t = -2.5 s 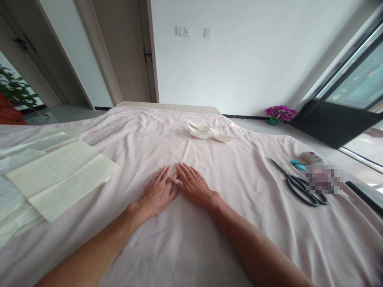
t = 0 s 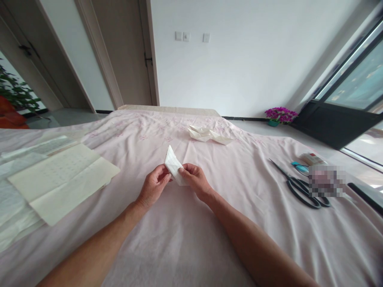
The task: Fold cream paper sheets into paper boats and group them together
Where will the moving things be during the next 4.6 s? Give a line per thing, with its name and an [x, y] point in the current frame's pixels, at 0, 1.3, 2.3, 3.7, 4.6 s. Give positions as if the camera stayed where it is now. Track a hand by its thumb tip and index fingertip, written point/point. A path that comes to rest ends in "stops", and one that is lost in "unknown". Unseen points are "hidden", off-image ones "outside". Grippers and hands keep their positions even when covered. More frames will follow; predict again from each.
left hand: [172, 174]/[173, 168] [172, 173]/[170, 173] [172, 175]/[173, 171] [178, 176]/[180, 171] [162, 168]/[163, 168]
right hand: [180, 168]/[180, 175] [175, 176]/[180, 179] [179, 171]/[177, 171] [178, 172]/[177, 172] [180, 176]/[179, 174]

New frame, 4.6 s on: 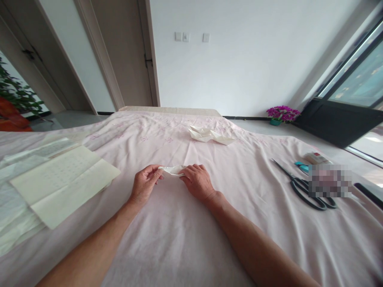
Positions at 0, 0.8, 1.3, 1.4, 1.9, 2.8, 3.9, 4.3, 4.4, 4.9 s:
right hand: [181, 178]/[180, 176] [188, 177]/[189, 171] [190, 175]/[192, 175] [190, 175]/[191, 174] [201, 175]/[194, 164] [193, 171]/[190, 172] [190, 175]/[189, 174] [183, 181]/[182, 176] [183, 180]/[182, 177] [184, 180]/[183, 180]

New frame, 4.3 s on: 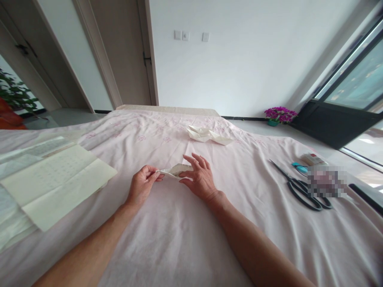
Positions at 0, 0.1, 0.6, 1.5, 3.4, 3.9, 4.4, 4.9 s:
folded cream paper boat: [178, 171] [178, 171] [177, 173] [179, 171] [224, 137] [228, 134] [185, 158] [166, 171]
right hand: [181, 181]/[180, 177] [181, 181]/[180, 177] [182, 181]/[181, 180] [193, 175]/[189, 172] [239, 138]/[236, 137] [244, 135]/[241, 134] [198, 173]/[195, 172] [176, 178]/[173, 175]

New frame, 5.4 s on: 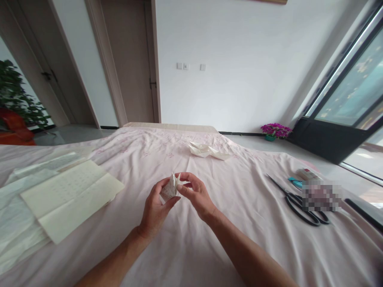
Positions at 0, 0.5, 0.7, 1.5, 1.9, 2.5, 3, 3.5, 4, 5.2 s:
folded cream paper boat: [171, 188] [172, 188] [172, 188] [172, 190] [173, 191] [175, 192] [175, 191] [177, 178] [178, 176] [175, 187]
left hand: [178, 195]/[169, 179] [178, 196]/[169, 182] [178, 196]/[168, 183] [178, 196]/[169, 183] [180, 198]/[172, 185] [181, 200]/[174, 187] [176, 196]/[173, 187] [175, 195]/[171, 193] [168, 194]/[170, 196] [172, 195]/[176, 193]
right hand: [178, 186]/[177, 178] [180, 186]/[180, 183] [181, 185]/[181, 185] [182, 189]/[184, 187] [182, 186]/[184, 186] [182, 187]/[183, 188] [184, 185]/[185, 187] [181, 191]/[183, 192] [183, 192]/[183, 195] [181, 194]/[180, 193]

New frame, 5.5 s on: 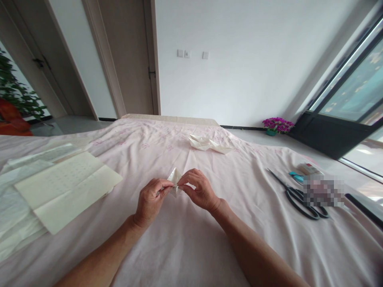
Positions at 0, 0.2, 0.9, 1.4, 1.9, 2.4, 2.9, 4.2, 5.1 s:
folded cream paper boat: [174, 179] [174, 179] [174, 179] [178, 178] [175, 180] [176, 181] [181, 178] [179, 202] [174, 199]
left hand: [171, 187]/[173, 186] [172, 187]/[173, 187] [171, 189]/[171, 189] [172, 187]/[175, 187] [174, 197]/[176, 200] [169, 201]/[174, 198] [177, 189]/[177, 178] [176, 183]/[170, 179] [172, 181]/[173, 178]
right hand: [180, 186]/[179, 186] [180, 187]/[179, 186] [177, 191]/[180, 189] [176, 195]/[179, 196] [176, 196]/[177, 198] [178, 193]/[180, 197] [180, 184]/[179, 185] [182, 179]/[180, 176] [183, 177]/[180, 182]

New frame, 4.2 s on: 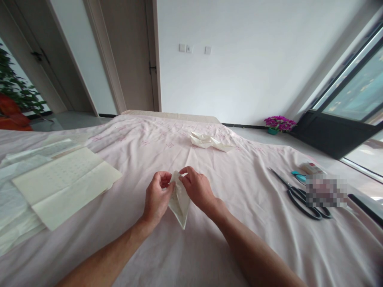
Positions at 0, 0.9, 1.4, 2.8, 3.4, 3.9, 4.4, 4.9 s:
folded cream paper boat: [179, 200] [175, 197] [177, 200] [176, 201] [171, 192] [164, 180] [168, 178] [171, 176]
left hand: [177, 180]/[170, 176] [173, 179]/[173, 175] [172, 177]/[175, 173] [174, 179]/[175, 177] [164, 171]/[163, 175] [151, 169]/[152, 171] [151, 167]/[155, 166] [149, 166]/[155, 167]
right hand: [183, 177]/[180, 173] [183, 175]/[181, 179] [183, 175]/[180, 179] [181, 179]/[179, 181] [175, 181]/[174, 182] [172, 193]/[169, 184] [184, 181]/[181, 183] [189, 180]/[187, 182]

